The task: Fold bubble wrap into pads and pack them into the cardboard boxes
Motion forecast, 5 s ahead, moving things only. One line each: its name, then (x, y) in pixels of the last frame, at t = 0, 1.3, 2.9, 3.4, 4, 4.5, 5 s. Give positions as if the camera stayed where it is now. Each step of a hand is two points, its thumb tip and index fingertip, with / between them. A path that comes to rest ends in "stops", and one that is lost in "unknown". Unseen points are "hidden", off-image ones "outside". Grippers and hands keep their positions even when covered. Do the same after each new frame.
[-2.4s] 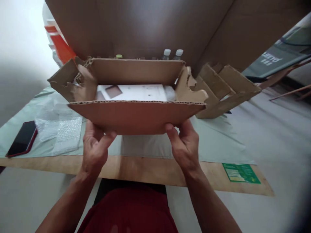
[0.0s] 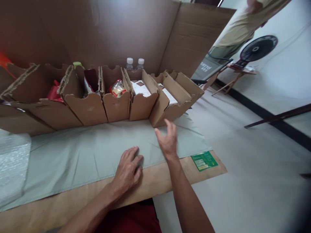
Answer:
cardboard box with white package: (141, 97) (142, 102) (125, 123) (126, 123) (131, 114) stops
medium bubble wrap sheet: (14, 168) (14, 168) (14, 168) (14, 168) (14, 168) (16, 163) (88, 164)
left hand: (137, 166)/(143, 158) (129, 154)/(132, 147) unknown
right hand: (157, 127)/(165, 118) (146, 110)/(144, 110) (121, 141)/(134, 127) (141, 137)/(145, 131) (131, 160)/(134, 152) (85, 177)/(81, 174) (104, 179)/(91, 177)

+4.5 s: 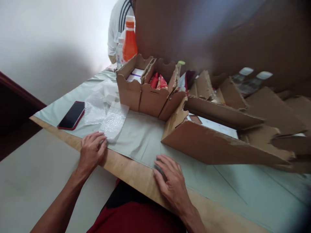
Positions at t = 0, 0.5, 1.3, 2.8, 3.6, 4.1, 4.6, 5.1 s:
medium bubble wrap sheet: (114, 123) (158, 157) (135, 146) (161, 154) (149, 161) (142, 130) (133, 132) (133, 132)
small bubble wrap sheet: hidden (112, 94) (112, 94) (121, 126) (112, 126) stops
long bubble wrap strip: hidden hidden (100, 95) (100, 95) (100, 95) (100, 95) (100, 95) (100, 74)
left hand: (106, 140)/(108, 140) (174, 191)/(177, 188) (122, 147)/(126, 148) (128, 132)/(126, 120) (151, 160)/(151, 152) (109, 127)/(108, 125) (99, 101)/(94, 88) (95, 58)/(95, 61)
right hand: (159, 169)/(155, 163) (174, 183)/(165, 173) (112, 114)/(107, 106) (182, 172)/(173, 172) (161, 180)/(150, 176) (155, 165)/(155, 149) (151, 161)/(149, 155) (151, 160)/(151, 154)

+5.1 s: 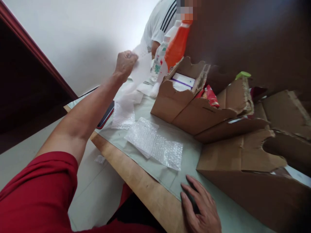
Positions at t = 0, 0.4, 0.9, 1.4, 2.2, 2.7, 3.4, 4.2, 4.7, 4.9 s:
long bubble wrap strip: (135, 74) (134, 61) (152, 133) (203, 198) (234, 227) (230, 228) (218, 218) outside (177, 206) (176, 201)
left hand: (137, 57)/(136, 60) (127, 45)/(125, 52) (147, 146)/(157, 142) outside (162, 166)/(166, 160) (182, 178)/(190, 158) (196, 214)/(206, 198) (178, 183)/(184, 171) (190, 157)/(204, 144) (159, 207)/(190, 211)
right hand: (183, 195)/(181, 186) (183, 193)/(181, 185) (182, 196)/(181, 185) (230, 229)/(220, 217) outside outside outside/(227, 220) outside outside outside

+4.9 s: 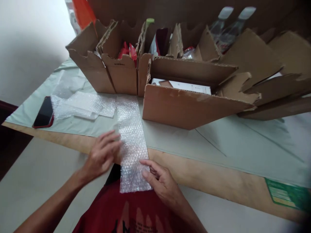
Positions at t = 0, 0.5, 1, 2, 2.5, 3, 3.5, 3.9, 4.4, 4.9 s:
long bubble wrap strip: (133, 144) (130, 132) (128, 131) (129, 130) (130, 129) (129, 127) (129, 120) (130, 126) (126, 137) (146, 148)
left hand: (111, 150)/(125, 140) (122, 158)/(121, 143) (125, 165)/(124, 152) (121, 151)/(125, 144) (124, 149)/(127, 139) (125, 145)/(127, 135) (124, 136)/(126, 126) (122, 126)/(124, 120) (124, 148)/(128, 138) (139, 151)/(140, 138)
right hand: (143, 170)/(138, 163) (157, 165)/(153, 153) (142, 161)/(134, 160) (139, 145)/(133, 145) (140, 143)/(134, 143) (137, 141)/(134, 137) (138, 132)/(132, 129) (138, 135)/(133, 130) (136, 140)/(131, 135) (160, 153)/(159, 145)

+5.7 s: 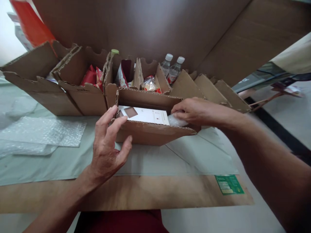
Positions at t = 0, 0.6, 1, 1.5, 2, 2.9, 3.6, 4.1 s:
cardboard box with white package: (150, 119) (150, 119) (152, 122) (224, 123) (207, 112) (169, 145) (193, 126) (176, 99)
long bubble wrap strip: (177, 120) (176, 121) (176, 121) (261, 127) (249, 110) (194, 152) (189, 144) hidden
left hand: (129, 135)/(130, 116) (121, 139)/(101, 113) (134, 143)/(120, 117) (163, 163)/(142, 115) (152, 163)/(123, 108) (137, 158)/(131, 141) (178, 161)/(175, 136) (162, 157)/(162, 139)
right hand: (178, 115)/(176, 121) (216, 121)/(212, 117) (170, 139)/(170, 133) (224, 148)/(224, 139) (210, 147)/(212, 131) unknown

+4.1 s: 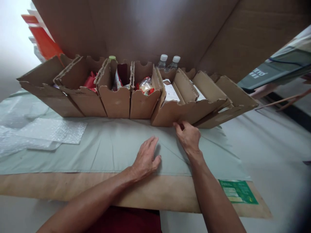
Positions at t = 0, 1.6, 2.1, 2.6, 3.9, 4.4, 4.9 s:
cardboard box with white package: (171, 98) (169, 96) (169, 96) (168, 95) (169, 86) stops
cardboard box with cracker packet: (145, 92) (185, 164) (135, 135) (133, 135) (141, 124) stops
medium bubble wrap sheet: (61, 131) (61, 131) (61, 131) (61, 131) (61, 131) (63, 128) (114, 165)
left hand: (157, 157)/(157, 139) (131, 155)/(122, 127) (112, 148)/(106, 137) (110, 149)/(106, 141) (124, 197)/(127, 177) (98, 207)/(106, 197) (91, 192)/(97, 186)
right hand: (174, 122)/(175, 125) (249, 200)/(247, 185) (172, 162)/(165, 151) (171, 109)/(173, 108) (132, 171)/(127, 166) (81, 136)/(80, 139) (159, 178)/(151, 174)

